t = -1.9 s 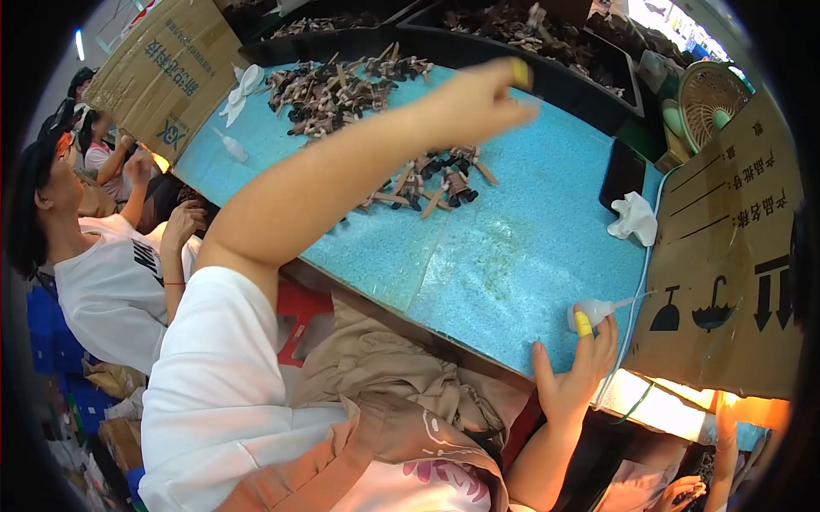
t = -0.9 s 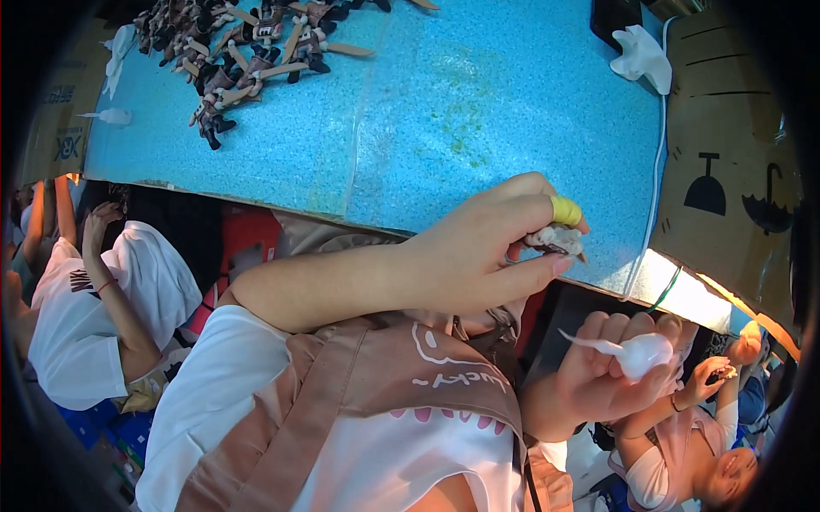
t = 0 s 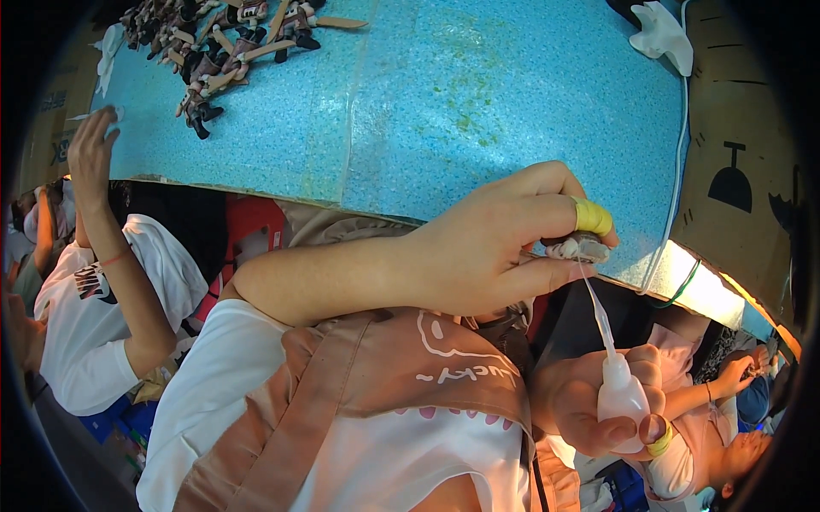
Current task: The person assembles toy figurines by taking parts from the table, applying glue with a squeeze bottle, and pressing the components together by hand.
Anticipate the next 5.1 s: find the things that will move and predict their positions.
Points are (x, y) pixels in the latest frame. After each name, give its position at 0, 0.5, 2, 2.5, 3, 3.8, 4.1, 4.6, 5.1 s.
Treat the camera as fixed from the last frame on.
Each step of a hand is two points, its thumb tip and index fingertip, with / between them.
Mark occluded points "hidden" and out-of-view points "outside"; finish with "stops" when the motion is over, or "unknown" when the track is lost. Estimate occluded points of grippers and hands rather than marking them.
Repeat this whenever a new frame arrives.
translucent glue squeeze bottle: (621, 399) (620, 403) (622, 396) (619, 391) (664, 201) (635, 173) stops
brown toy figurine with sword: (577, 241) (580, 249) (577, 238) (575, 234) (542, 201) (533, 205) (524, 195) (529, 228) (572, 262)
right hand: (622, 444)/(646, 423) (624, 452)/(649, 430) (631, 440)/(651, 413) (626, 427)/(647, 405) (629, 209)/(650, 188) (710, 136)/(725, 122) (739, 173)/(741, 163) (771, 225)/(768, 211) (660, 309)/(665, 277)

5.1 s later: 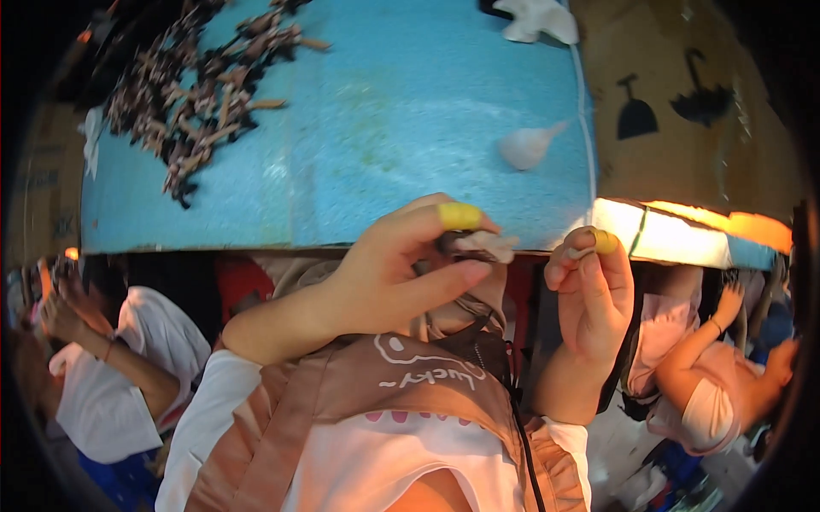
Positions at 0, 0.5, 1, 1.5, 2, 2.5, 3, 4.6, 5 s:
brown toy figurine with sword: (474, 244) (460, 260) (476, 261) (476, 267) (461, 271) (458, 284) (477, 237) (497, 267) (488, 271)
small beige collar piece: (579, 252) (527, 259) (513, 259) (500, 273) (473, 282) (468, 291) (493, 219) (504, 245) (496, 254)
left hand: (473, 273)/(488, 231) (456, 285)/(471, 240) (459, 290)/(480, 245) (461, 289)/(485, 245) (446, 293)/(477, 248) (443, 289)/(469, 248) (458, 279)/(476, 204) (254, 482)/outside (410, 442)/(461, 317)
right hand: (593, 262)/(586, 231) (527, 280)/(537, 255) (506, 274)/(536, 258) (479, 288)/(512, 275) (467, 298)/(488, 279) (476, 287)/(489, 269) (458, 290)/(507, 214) (489, 356)/(513, 243) (464, 350)/(506, 249)

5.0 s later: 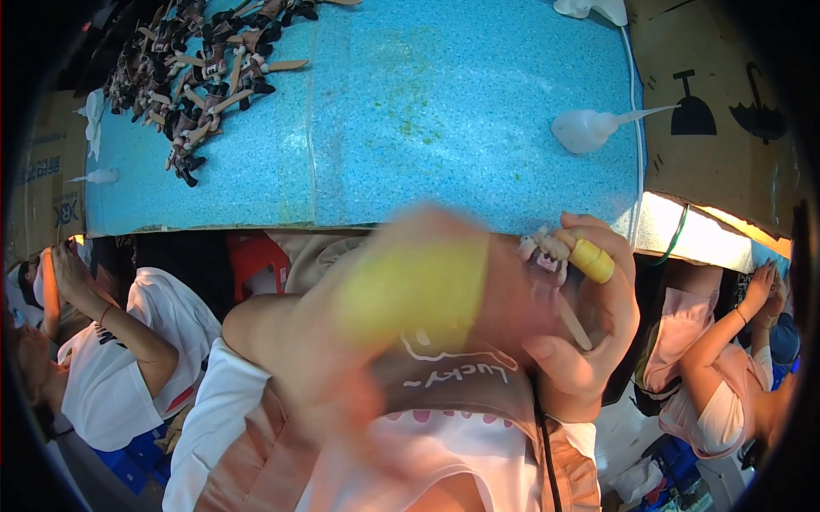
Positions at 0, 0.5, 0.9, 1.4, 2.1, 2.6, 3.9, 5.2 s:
translucent glue squeeze bottle: (584, 131) (584, 131) (584, 131) (584, 131) (584, 131) (579, 123) (650, 314) (599, 362)
brown toy figurine with sword: (545, 262) (535, 276) (536, 276) (529, 264) (495, 235) hidden hidden hidden
brown toy figurine with sword: (183, 159) (183, 159) (183, 159) (183, 159) (183, 159) (183, 159) (530, 189) (535, 198)
small beige collar piece: (555, 244) (546, 254) (550, 251) (534, 268) (499, 237) hidden hidden hidden
left hand: (471, 477)/(565, 346) (501, 368)/(536, 233) (494, 380)/(542, 239) (518, 296)/(529, 169) (486, 241)/(500, 152) unknown
right hand: (511, 350)/(567, 240) (507, 356)/(559, 245) (504, 348)/(568, 241) (533, 286)/(561, 261) (497, 321)/(558, 238) (533, 189)/(563, 132) (673, 345)/(676, 286) (608, 411)/(636, 376)

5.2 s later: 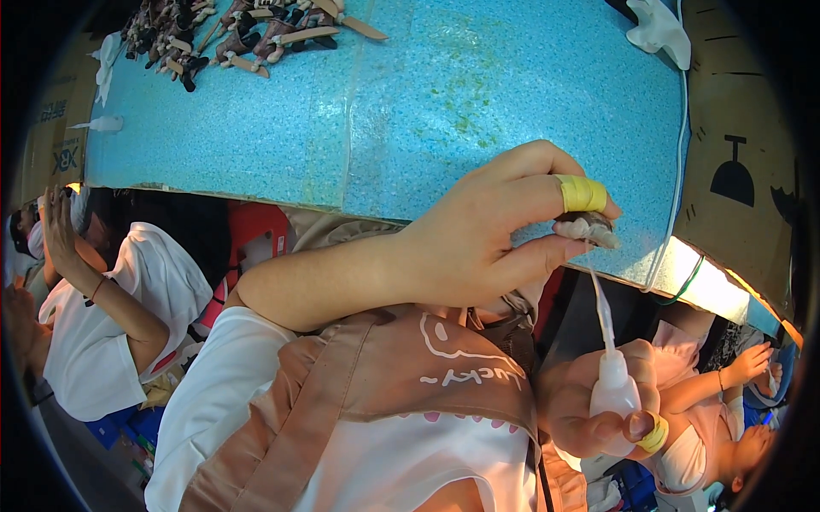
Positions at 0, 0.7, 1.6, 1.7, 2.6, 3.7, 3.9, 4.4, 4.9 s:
translucent glue squeeze bottle: (615, 399) (627, 399) (618, 389) (615, 388) (636, 169) stops
brown toy figurine with sword: (586, 229) (582, 222) (579, 218) (575, 217) (563, 200) (584, 275) (575, 301) (565, 285) (567, 288)
small beige collar piece: hidden hidden hidden hidden hidden (688, 306) (636, 290) (619, 295) (604, 296)
left hand: (566, 247)/(607, 215) (564, 239)/(602, 210) (563, 247)/(594, 204) (562, 247)/(593, 202) (539, 225)/(552, 173) (565, 294)/(592, 244) (556, 323)/(586, 280) (552, 316)/(570, 278) (556, 324)/(572, 275)
right hand: (612, 443)/(642, 416) (624, 443)/(648, 419) (616, 426)/(639, 407) (617, 424)/(640, 406) (615, 185)/(650, 168) (685, 308)/(701, 293) (633, 299)/(657, 283) (600, 311)/(632, 305) (589, 309)/(624, 324)

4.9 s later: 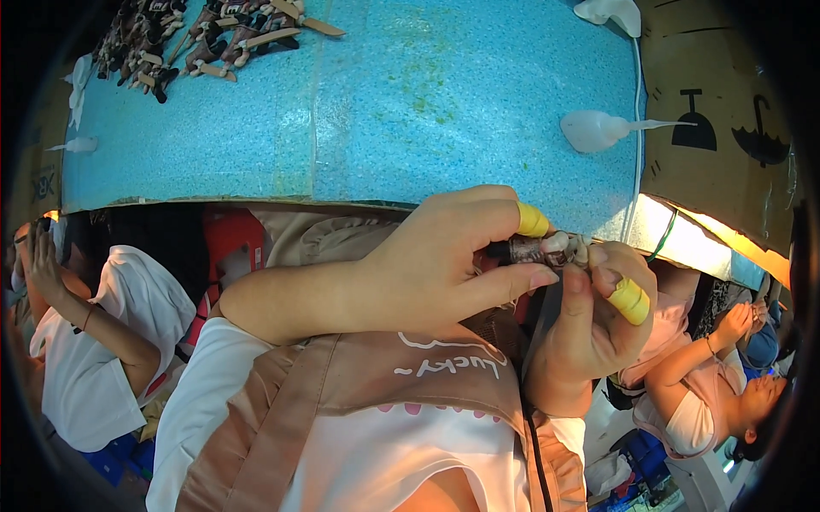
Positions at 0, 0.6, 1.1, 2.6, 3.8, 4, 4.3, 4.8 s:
brown toy figurine with sword: (541, 250) (547, 269) (526, 267) (554, 251) (555, 255) (557, 253) (564, 245) (549, 239)
small beige collar piece: (578, 252) (572, 279) (540, 279) (570, 222) (572, 229) (572, 227) (557, 218) (564, 211)
dark figurine legs piece: hidden hidden hidden (546, 289) (550, 295) (551, 292) (582, 285) (537, 286)
left hand: (535, 286)/(543, 237) (524, 292)/(558, 247) (517, 298)/(553, 246) (528, 324)/(552, 210) (531, 343)/(565, 213) (533, 338)/(563, 209) (516, 310)/(550, 204) (541, 259)/(553, 192)
right hand: (566, 267)/(603, 275) (542, 297)/(589, 309) (548, 303)/(582, 290) (520, 320)/(581, 210) (540, 341)/(589, 212) (544, 331)/(587, 212) (594, 303)/(588, 206) (515, 318)/(592, 212)

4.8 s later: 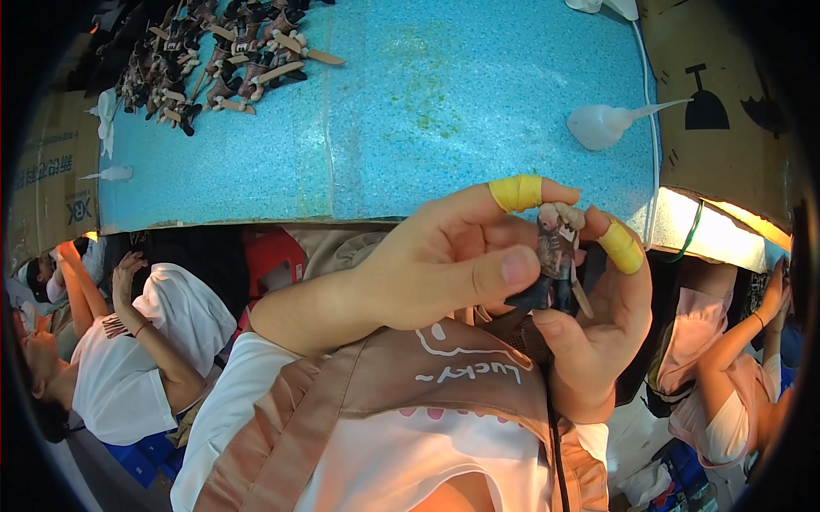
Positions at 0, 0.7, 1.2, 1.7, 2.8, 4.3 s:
brown toy figurine with sword: (556, 246) (547, 224) (544, 233) (542, 238) (461, 219) (444, 236)
small beige collar piece: (570, 216) (541, 194) (525, 212) (521, 218) (435, 196) (397, 216)
dark figurine legs piece: (546, 294) (564, 260) (567, 273) (571, 275) (492, 253) (539, 264)
left hand: (540, 267)/(562, 196) (525, 289)/(533, 169) (512, 276)/(534, 167) (519, 251)/(540, 194) (419, 224)/(452, 172) (391, 248)/(439, 166)
right hand: (526, 327)/(602, 214) (533, 282)/(589, 229) (544, 274)/(594, 236) (548, 284)/(596, 245) (479, 276)/(537, 222) (549, 317)/(554, 212)

